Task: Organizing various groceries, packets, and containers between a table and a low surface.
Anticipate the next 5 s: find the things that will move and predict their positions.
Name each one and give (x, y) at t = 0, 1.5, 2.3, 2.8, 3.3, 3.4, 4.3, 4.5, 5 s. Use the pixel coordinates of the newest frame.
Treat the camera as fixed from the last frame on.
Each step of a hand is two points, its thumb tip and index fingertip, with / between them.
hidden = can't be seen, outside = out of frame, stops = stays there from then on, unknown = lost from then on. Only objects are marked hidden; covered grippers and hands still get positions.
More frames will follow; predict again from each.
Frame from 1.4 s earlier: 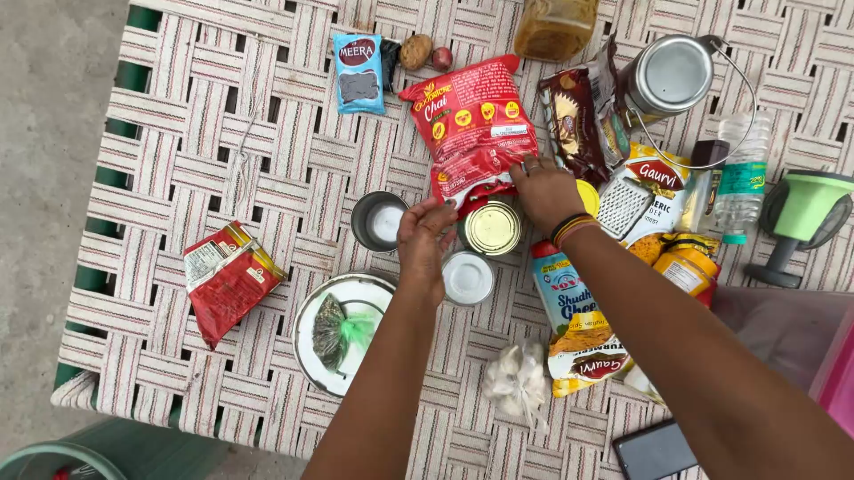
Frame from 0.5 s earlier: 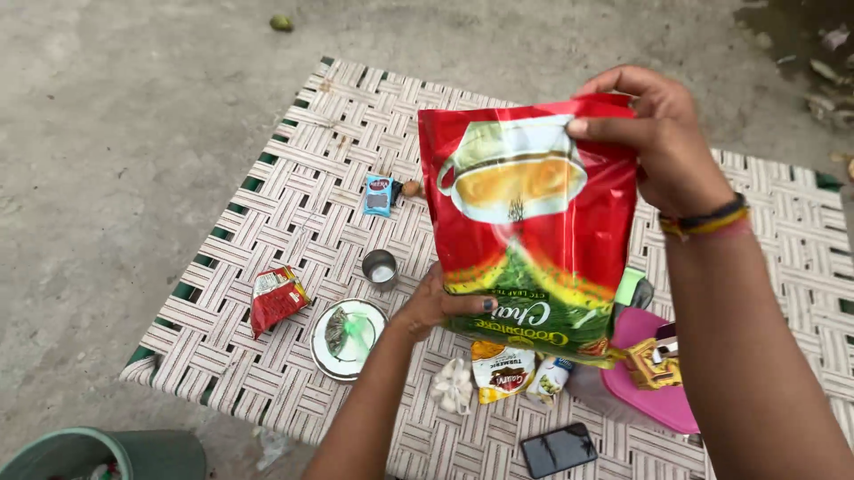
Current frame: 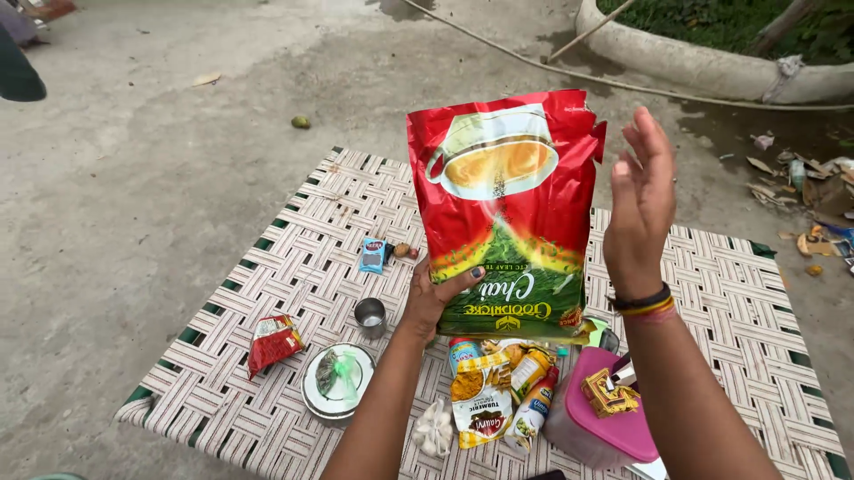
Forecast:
red and green chai tea packet: (507, 216) (459, 250) outside hidden hidden hidden hidden hidden hidden
left hand: (477, 276)/(473, 252) (405, 239)/(411, 231) outside unknown
right hand: (616, 163)/(631, 119) (509, 225)/(504, 217) (393, 402)/(379, 406) unknown

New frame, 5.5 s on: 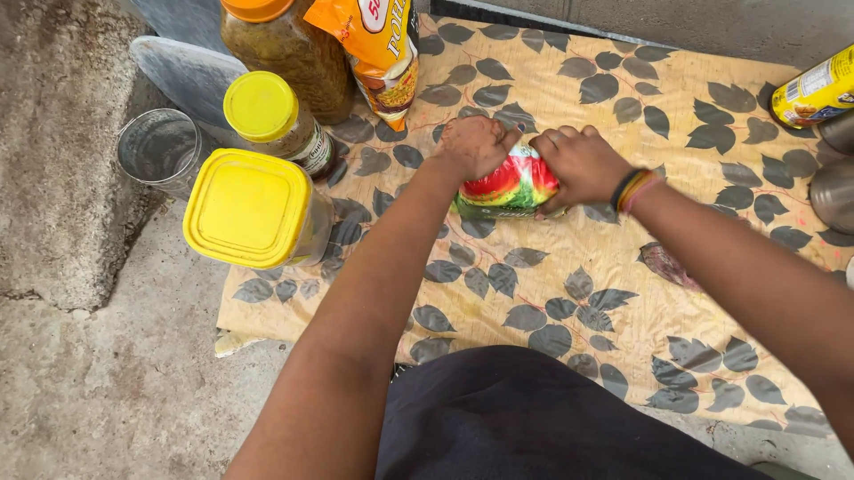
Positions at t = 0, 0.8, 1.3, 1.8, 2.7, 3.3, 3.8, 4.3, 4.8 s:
red and green chai tea packet: (507, 180) (383, 166) (420, 179) (438, 70) (431, 54) (423, 51) (423, 47) (416, 36) (416, 36)
left hand: (522, 130)/(494, 152) (383, 176)/(331, 143) (424, 182)/(369, 159) (459, 65)/(413, 53) (445, 40)/(399, 47) (422, 46)/(407, 50) (392, 40)/(339, 72) (466, 44)/(453, 25) (614, 83)/(757, 87)
right hand: (541, 217)/(538, 141) (382, 121)/(361, 115) (417, 129)/(398, 125) outside (449, 52)/(470, 40) (439, 53)/(467, 39) (472, 44)/(484, 49) (646, 77)/(616, 44) outside

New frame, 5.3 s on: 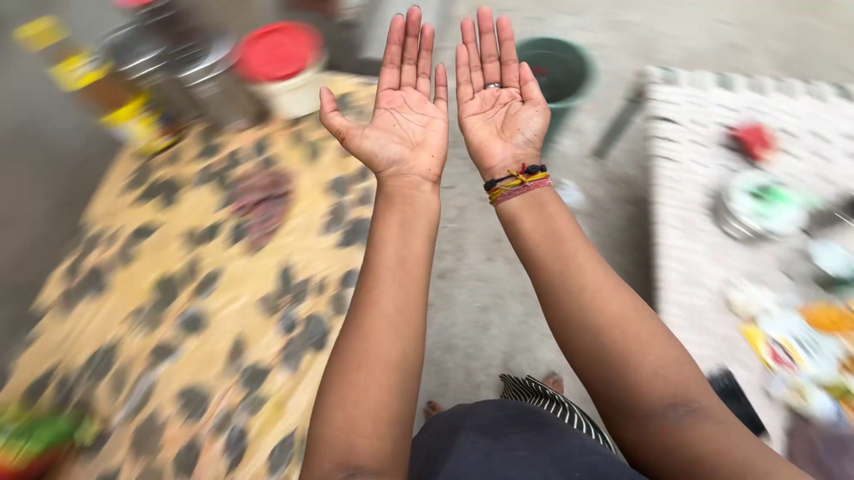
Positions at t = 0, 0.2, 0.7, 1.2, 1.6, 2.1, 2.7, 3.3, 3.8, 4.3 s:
small steel canister with lid: hidden (825, 260) (825, 260) (825, 260) (825, 260) (829, 271) outside outside outside outside
left hand: (321, 84)/(400, 15) (580, 34)/outside outside outside outside/(853, 236) (816, 270)/outside outside outside outside outside
right hand: (522, 58)/(503, 13) (784, 70)/(786, 18) outside outside outside (852, 283)/outside outside outside outside outside

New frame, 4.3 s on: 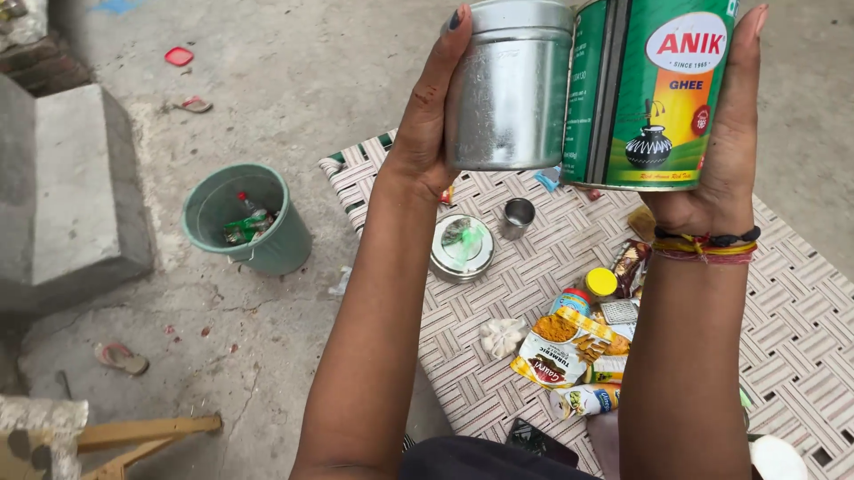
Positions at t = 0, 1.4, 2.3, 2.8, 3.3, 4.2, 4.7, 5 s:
small steel canister with lid: (508, 87) hidden hidden hidden outside outside stops
green Anik ghee tin: (646, 93) hidden hidden outside outside outside stops

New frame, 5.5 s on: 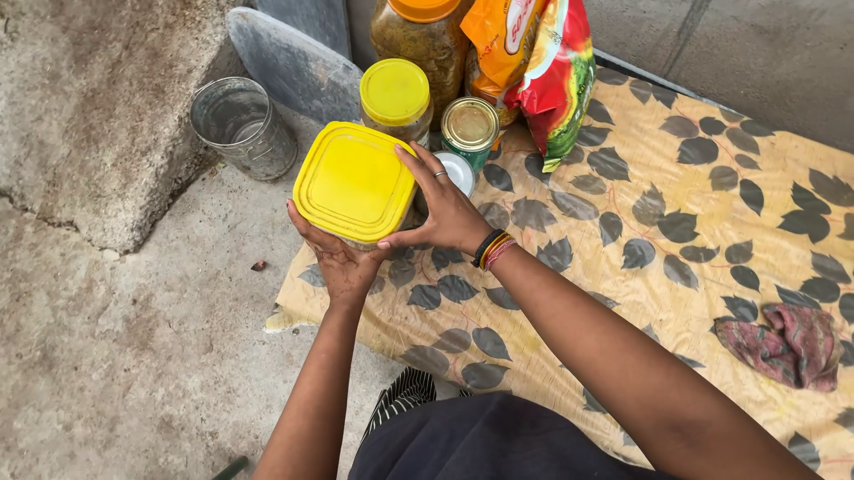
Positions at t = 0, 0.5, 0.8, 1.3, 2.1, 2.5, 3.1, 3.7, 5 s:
square container with yellow lid: (355, 185) (363, 208) stops
left hand: (402, 247)/(288, 209) (442, 251)/(376, 222) (500, 219)/(478, 177) (621, 151)/(701, 167) unknown
right hand: (387, 249)/(399, 146) (570, 177)/(545, 168) (576, 189)/(552, 175) (811, 297)/(805, 238) unknown

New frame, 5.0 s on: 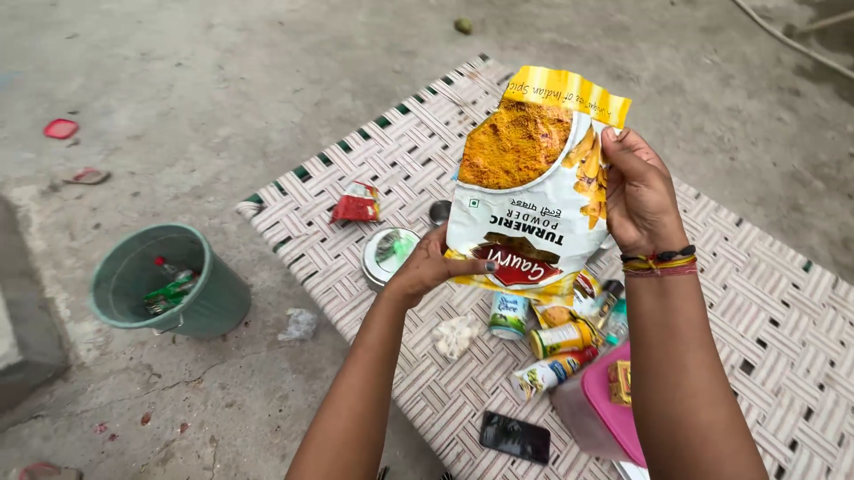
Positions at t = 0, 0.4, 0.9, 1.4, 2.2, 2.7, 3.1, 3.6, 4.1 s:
Gaurvi turmeric powder packet: (534, 184) (289, 199) outside outside outside hidden hidden hidden hidden
left hand: (487, 266)/(480, 230) (238, 323)/(250, 300) outside unknown
right hand: (612, 133)/(599, 130) (321, 189)/(342, 104) outside unknown

